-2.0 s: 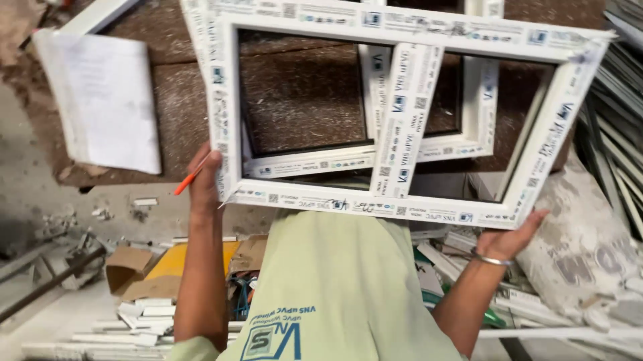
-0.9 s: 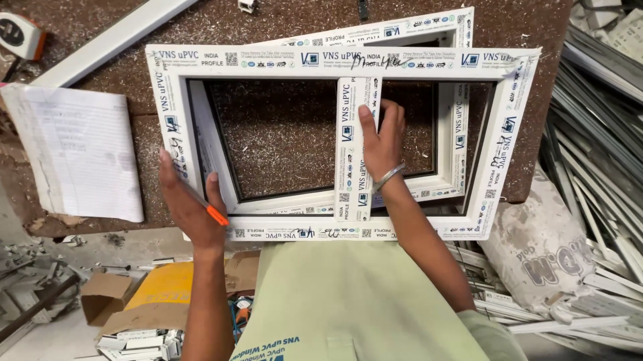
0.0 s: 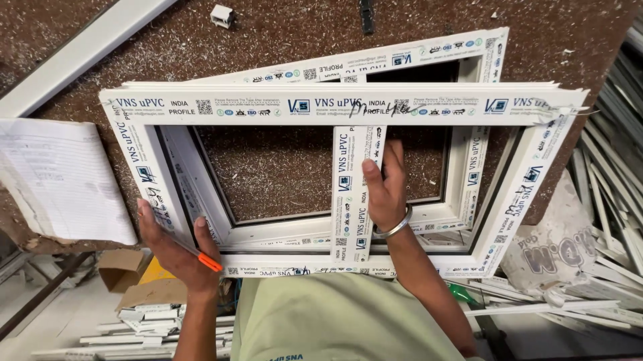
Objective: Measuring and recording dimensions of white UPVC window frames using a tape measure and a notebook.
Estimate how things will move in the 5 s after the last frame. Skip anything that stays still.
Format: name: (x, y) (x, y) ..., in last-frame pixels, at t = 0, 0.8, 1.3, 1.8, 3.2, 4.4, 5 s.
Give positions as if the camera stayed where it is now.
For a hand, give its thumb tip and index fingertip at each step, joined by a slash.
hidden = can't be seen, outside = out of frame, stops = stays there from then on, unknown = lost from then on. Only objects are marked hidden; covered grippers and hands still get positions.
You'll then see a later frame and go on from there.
white uPVC window frame with mullion: (344, 186) (331, 192) (347, 199) (355, 234) (318, 221) outside (267, 189)
orange pen: (198, 255) (196, 265) (199, 268) (197, 269) (199, 298) outside (104, 217)
left hand: (198, 216)/(145, 208) (196, 229)/(142, 229) (200, 234)/(150, 226) (192, 234)/(147, 225) (224, 282)/(216, 257) outside (127, 205)/(89, 173)
right hand: (366, 161)/(361, 146) (363, 168)/(356, 141) (385, 169)/(373, 152) (381, 175)/(398, 158) (327, 279)/(349, 275) (221, 320)/(240, 301) (253, 175)/(295, 161)

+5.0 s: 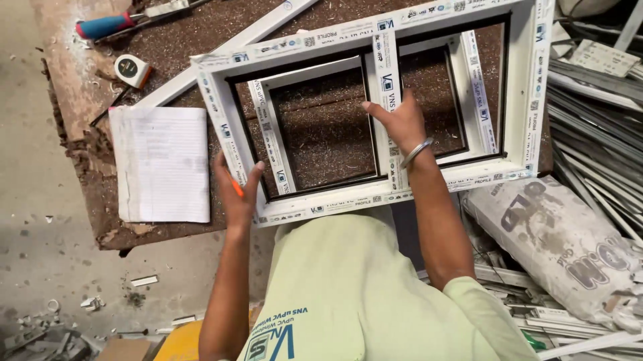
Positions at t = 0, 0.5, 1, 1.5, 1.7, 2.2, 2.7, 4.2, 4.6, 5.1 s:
white uPVC window frame with mullion: (377, 110) (398, 108) (401, 101) (405, 102) (399, 102) (383, 110) (411, 104) (365, 156) (364, 159) (362, 161)
orange pen: (235, 185) (264, 174) (272, 180) (266, 177) (262, 180) (261, 185) (181, 230) (194, 218) stops
left hand: (260, 163)/(224, 148) (283, 164)/(262, 145) (291, 170)/(267, 145) (285, 172)/(259, 146) (283, 175)/(259, 148) (285, 175)/(260, 151) (195, 193)/(217, 198) (198, 191)/(193, 191) stops
right hand: (365, 105)/(386, 96) (399, 102)/(425, 87) (410, 134)/(425, 103) (407, 137)/(426, 107) (407, 136)/(428, 105) (395, 134)/(419, 106) (405, 161)/(454, 136) (362, 226)/(364, 227) stops

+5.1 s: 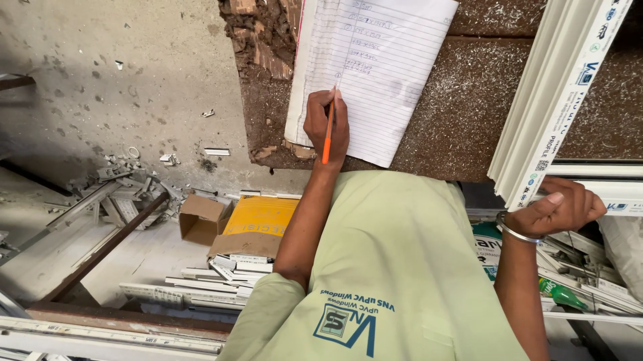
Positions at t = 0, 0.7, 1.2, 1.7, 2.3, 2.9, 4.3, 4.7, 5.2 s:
white uPVC window frame with mullion: (593, 105) (621, 104) outside outside outside (567, 12) outside outside (510, 6)
orange pen: (330, 128) (311, 123) (312, 93) (339, 64) (409, 113) (509, 199) outside outside outside
left hand: (339, 94)/(335, 95) (331, 89)/(328, 90) (327, 43)/(338, 33) (367, 17)/(371, 8) (442, 84)/(443, 74) (571, 141)/(573, 138) outside outside outside
right hand: (556, 190)/(535, 188) (558, 193)/(537, 189) (561, 188)/(538, 187) (538, 181)/(538, 168) (565, 161)/(548, 152) (495, 182)/(510, 166) (638, 162)/(624, 159) outside outside

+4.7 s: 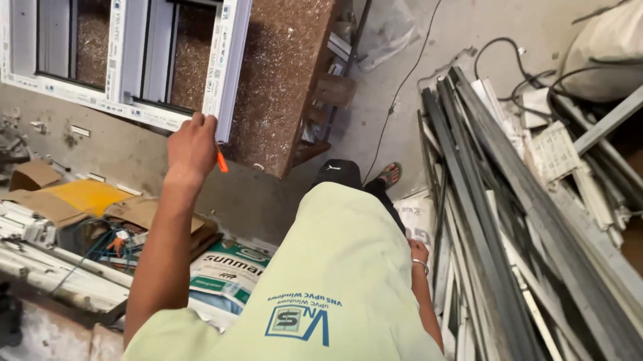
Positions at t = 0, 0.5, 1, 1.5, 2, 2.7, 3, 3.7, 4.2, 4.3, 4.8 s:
white uPVC window frame with mullion: (111, 45) (128, 92) (239, 56) stops
orange pen: (220, 158) (242, 156) outside outside outside outside outside outside outside outside (424, 125)
orange and white tape measure: hidden hidden hidden hidden hidden outside outside outside outside outside (417, 116)
left hand: (209, 137)/(209, 131) (222, 130)/(219, 130) outside outside outside outside unknown
right hand: (409, 240)/(407, 238) (437, 197)/(434, 198) (464, 93)/(461, 95) outside outside outside outside outside outside outside outside

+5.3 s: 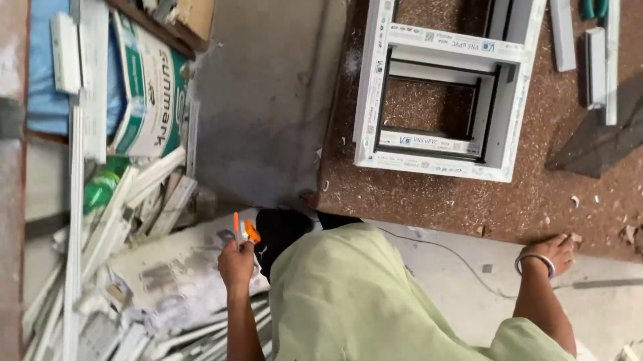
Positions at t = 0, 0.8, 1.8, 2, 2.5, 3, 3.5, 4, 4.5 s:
white uPVC window frame with mullion: (452, 55) (452, 55) (452, 55) (452, 55) (452, 55) (424, 62) (423, 35) (466, 17) (466, 17)
orange pen: (237, 229) (207, 81) outside outside outside outside outside outside (401, 7)
orange and white tape measure: (248, 233) (206, 94) outside outside outside outside outside outside (390, 24)
left hand: (249, 239)/(245, 243) (201, 88)/(199, 96) outside outside outside outside outside outside (393, 21)/(399, 30)
right hand: (538, 240)/(567, 231) (276, 227)/(297, 224) (306, 116)/(309, 124) (350, 35)/(345, 51) (382, 11)/outside (384, 8)/(385, 9) (392, 14)/(395, 18) outside/(417, 10) (397, 11)/(405, 35)

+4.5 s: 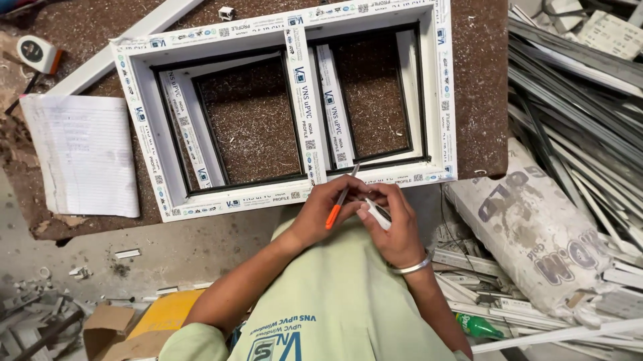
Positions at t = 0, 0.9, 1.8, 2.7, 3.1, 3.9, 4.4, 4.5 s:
orange pen: (340, 201) (305, 176) (300, 163) (303, 161) (306, 153) (299, 150) stops
orange and white tape measure: (377, 214) (476, 144) (467, 131) (460, 122) (460, 114) (459, 109) stops
left hand: (364, 206)/(364, 191) (312, 154)/(311, 146) (314, 152)/(313, 146) (311, 155)/(313, 146) (321, 144)/(316, 137) (315, 143)/(309, 137) stops
right hand: (359, 211)/(373, 187) (458, 143)/(472, 141) (458, 135)/(473, 132) (440, 126)/(455, 116) (439, 116)/(448, 110) (437, 111)/(445, 107) stops

